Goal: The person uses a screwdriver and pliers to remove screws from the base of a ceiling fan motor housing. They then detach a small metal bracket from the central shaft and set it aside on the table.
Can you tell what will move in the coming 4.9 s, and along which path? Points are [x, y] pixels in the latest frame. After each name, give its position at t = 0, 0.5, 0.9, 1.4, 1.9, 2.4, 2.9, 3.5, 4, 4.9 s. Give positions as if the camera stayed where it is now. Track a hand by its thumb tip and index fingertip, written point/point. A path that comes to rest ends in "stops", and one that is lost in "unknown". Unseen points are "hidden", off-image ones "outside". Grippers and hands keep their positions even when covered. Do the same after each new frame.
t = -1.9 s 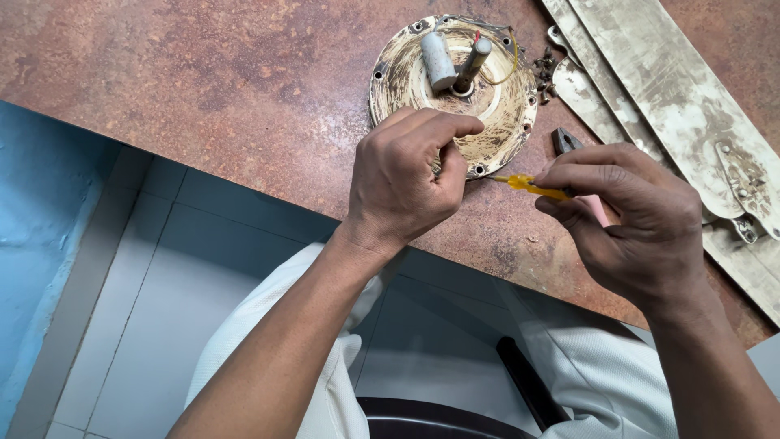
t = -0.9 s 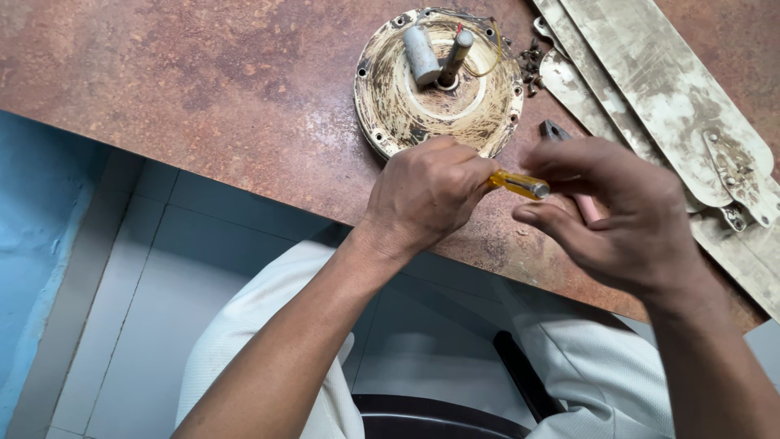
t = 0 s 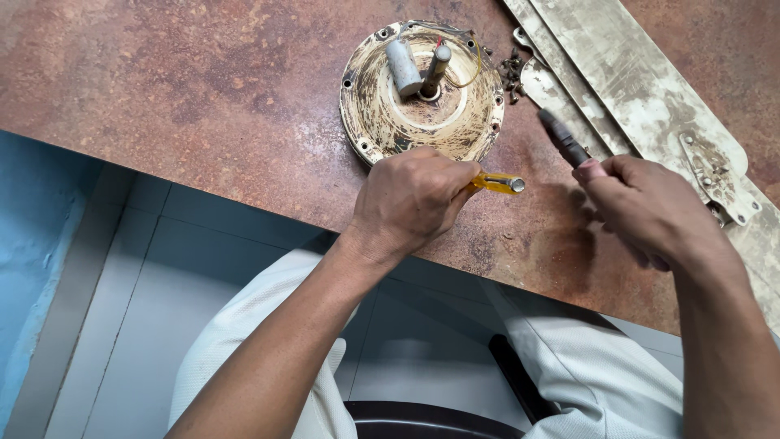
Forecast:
pink-handled pliers: [590, 171] [622, 205] [613, 222] [623, 226] [637, 210] [618, 190] [644, 202] [646, 199] [626, 186] [585, 185]
left hand: [481, 179]/[472, 179] [478, 182]/[468, 181] [479, 181]/[472, 179] [481, 180]/[463, 182] [484, 177]/[470, 179] [484, 178]/[472, 178] [482, 179]/[466, 184] [484, 179]/[470, 181] [483, 178]/[475, 176] [464, 188]/[484, 147]
right hand: [590, 178]/[597, 197] [614, 250]/[578, 216] [612, 262]/[571, 234] [629, 264]/[599, 228] [598, 238]/[614, 202] [618, 210]/[614, 170] [608, 223]/[614, 160] [605, 218]/[603, 153] [610, 214]/[618, 164] [574, 202]/[596, 187]

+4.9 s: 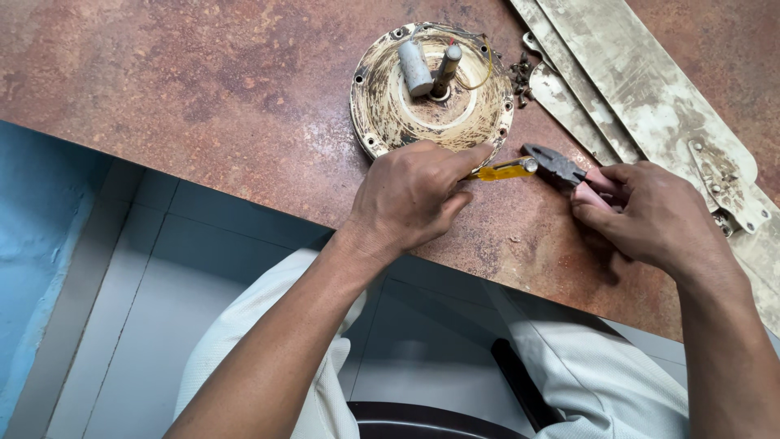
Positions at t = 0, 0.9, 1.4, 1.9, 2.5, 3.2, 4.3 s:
yellow-handled screwdriver: [490, 173] [506, 162] [504, 163] [485, 161] [513, 184] [517, 177] [519, 145]
pink-handled pliers: [587, 188] [580, 185] [564, 219] stops
round cream fan motor housing with shaft and capacitor: [431, 101] [427, 102] [427, 100] [412, 97] [418, 102] [419, 104] [423, 98]
left hand: [468, 189]/[488, 150] [458, 180]/[488, 135] [449, 159]/[446, 169] [454, 169]/[443, 187] [453, 174]/[445, 188] [455, 162]/[433, 146] [429, 157]/[422, 169]
right hand: [576, 205]/[598, 191] [561, 208]/[593, 188] [551, 125]/[517, 162] [568, 128]/[548, 167] [609, 172]/[579, 210] [618, 174]/[577, 213] [595, 69]/[594, 106]

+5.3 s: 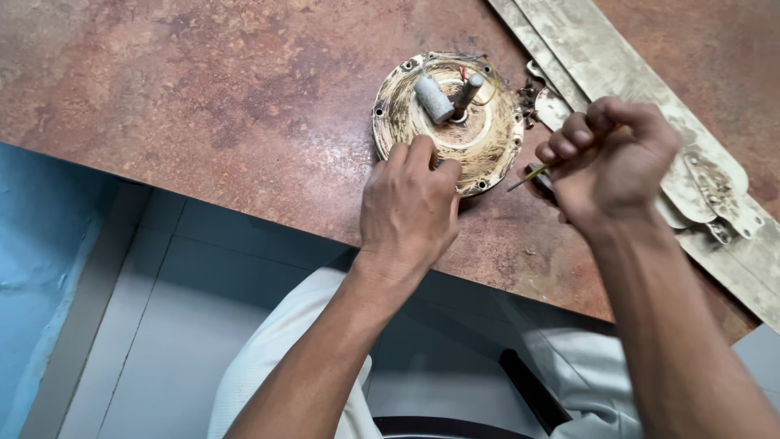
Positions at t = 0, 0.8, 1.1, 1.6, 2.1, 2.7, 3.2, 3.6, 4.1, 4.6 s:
yellow-handled screwdriver: [545, 167] [571, 175] [553, 186] [536, 191] [548, 178] [545, 188] [537, 190] [547, 189] [537, 192] [523, 199]
left hand: [449, 194]/[446, 179] [469, 180]/[458, 199] [461, 179]/[458, 195] [461, 182]/[456, 198] [461, 189]/[458, 201] [458, 187]/[457, 202] [499, 186]/[505, 173] [474, 180]/[481, 171] [474, 186]/[476, 183] [501, 199]/[498, 181]
right hand: [610, 104]/[616, 126] [575, 168]/[596, 157] [550, 189]/[574, 179] [553, 208]/[545, 209] [569, 186]/[570, 191] [559, 193]/[561, 195] [550, 200]/[547, 199] [555, 200]/[559, 200] [548, 204]/[547, 204] [538, 213]/[536, 209]

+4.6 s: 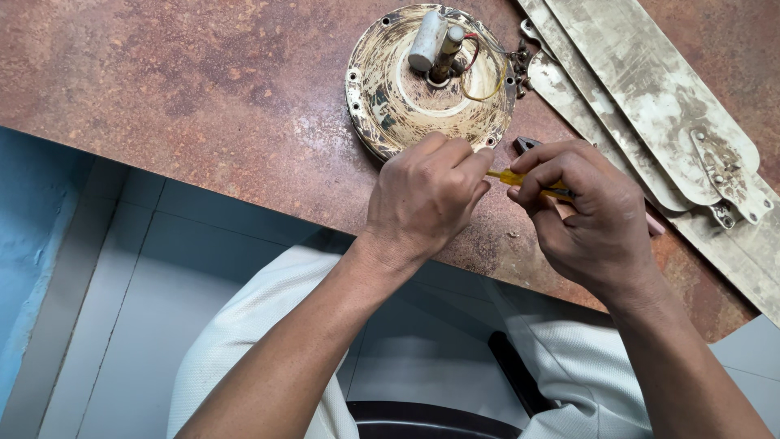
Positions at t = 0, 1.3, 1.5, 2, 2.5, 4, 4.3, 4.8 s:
pink-handled pliers: [565, 204] [581, 182] [611, 185] [640, 205] [641, 206] [627, 203] [606, 182] [594, 197]
left hand: [490, 178]/[487, 157] [485, 167]/[482, 175] [486, 165]/[480, 174] [486, 164]/[484, 170] [490, 168]/[482, 171] [486, 163]/[484, 166] [490, 169]/[483, 169] [486, 170]/[479, 172]
right hand: [530, 195]/[527, 192] [577, 201]/[594, 196] [596, 201]/[605, 212] [615, 220]/[626, 212] [612, 231]/[606, 203] [597, 225]/[595, 189] [581, 210]/[608, 169] [564, 225]/[593, 179]

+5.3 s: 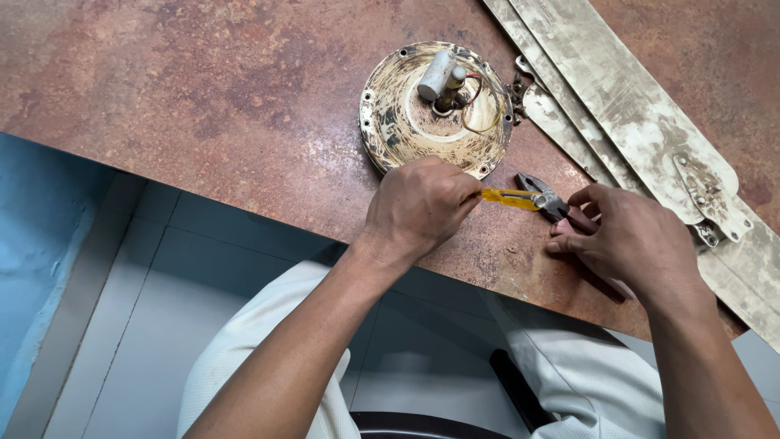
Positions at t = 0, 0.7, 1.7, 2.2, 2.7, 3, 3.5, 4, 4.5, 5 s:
yellow-handled screwdriver: [497, 196] [499, 209] [526, 187] [532, 184] [540, 179] [536, 184] [498, 200] [511, 181] [523, 189] [552, 175]
left hand: [482, 184]/[476, 192] [438, 182]/[441, 183] [456, 175]/[461, 182] [466, 188]/[457, 200] [464, 170]/[456, 183] [436, 179]/[429, 183] [440, 182]/[442, 189] [450, 183]/[445, 193] [459, 156]/[442, 152] [435, 133]/[397, 67]
right hand: [546, 250]/[579, 213] [500, 228]/[503, 204] [532, 196]/[541, 182] [540, 189]/[550, 175] [548, 188]/[555, 172] [547, 190]/[553, 175] [502, 217]/[504, 202] [514, 184]/[531, 174] [523, 194]/[540, 179] [558, 175]/[574, 166]

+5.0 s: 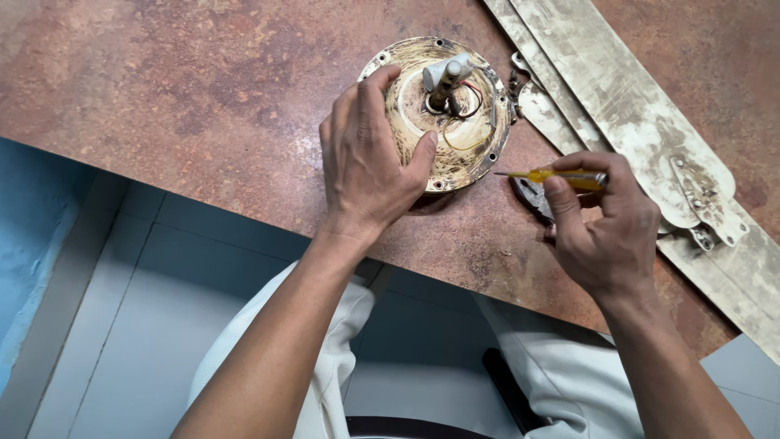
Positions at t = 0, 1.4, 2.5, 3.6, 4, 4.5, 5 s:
yellow-handled screwdriver: [544, 176] [555, 179] [537, 177] [551, 170] [549, 174] [522, 179] [539, 180]
left hand: [428, 134]/[390, 68] [475, 203]/[465, 155] [453, 201]/[466, 160] [452, 204]/[471, 165] [455, 204]/[473, 167] [455, 207]/[475, 162] [447, 197]/[482, 162]
right hand: [550, 176]/[566, 166] [566, 183]/[579, 171] [542, 184]/[558, 170] [552, 170]/[574, 161] [545, 171]/[570, 164] [505, 182]/[523, 175] [528, 176]/[553, 171]

